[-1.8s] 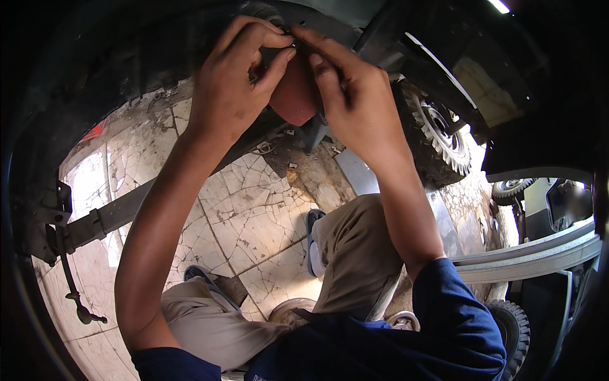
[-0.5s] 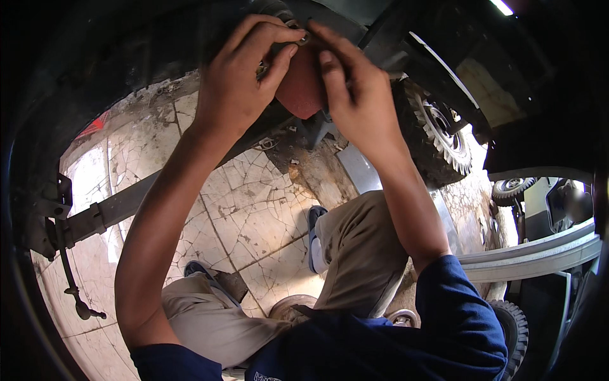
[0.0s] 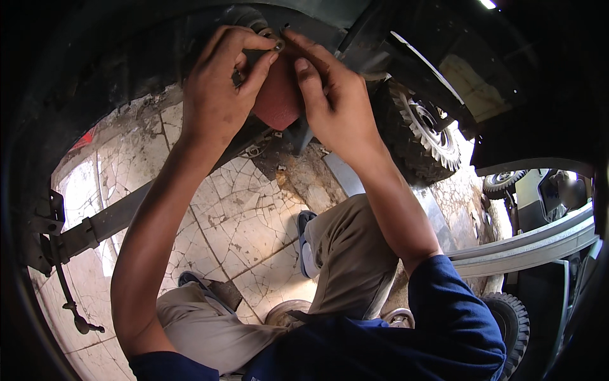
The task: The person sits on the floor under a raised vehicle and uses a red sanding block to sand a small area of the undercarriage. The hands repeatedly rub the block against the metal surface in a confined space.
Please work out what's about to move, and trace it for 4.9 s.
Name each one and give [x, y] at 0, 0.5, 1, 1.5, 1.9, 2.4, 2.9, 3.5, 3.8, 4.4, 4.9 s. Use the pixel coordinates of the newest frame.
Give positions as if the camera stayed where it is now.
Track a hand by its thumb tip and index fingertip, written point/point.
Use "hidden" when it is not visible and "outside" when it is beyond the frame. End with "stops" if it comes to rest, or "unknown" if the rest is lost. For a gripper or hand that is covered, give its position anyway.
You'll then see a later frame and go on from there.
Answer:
left hand: [270, 56]/[267, 43] [271, 58]/[267, 38] [264, 57]/[264, 33] [271, 58]/[267, 33] [273, 58]/[265, 36] [270, 57]/[279, 32] [274, 52]/[272, 33] [268, 60]/[277, 36] [268, 59]/[279, 32] [268, 52]/[269, 33] [271, 56]/[273, 34]

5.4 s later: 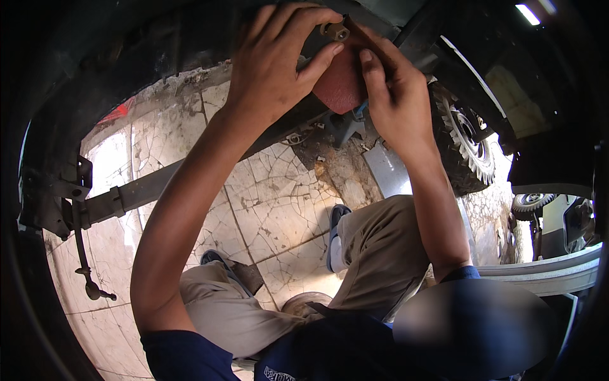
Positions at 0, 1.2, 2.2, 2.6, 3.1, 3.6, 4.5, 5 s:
left hand: [331, 46]/[336, 16] [319, 39]/[331, 17] [321, 31]/[323, 11] [317, 36]/[329, 11] [327, 40]/[334, 16] [329, 42]/[337, 18] [333, 41]/[337, 18] [327, 39]/[329, 18]

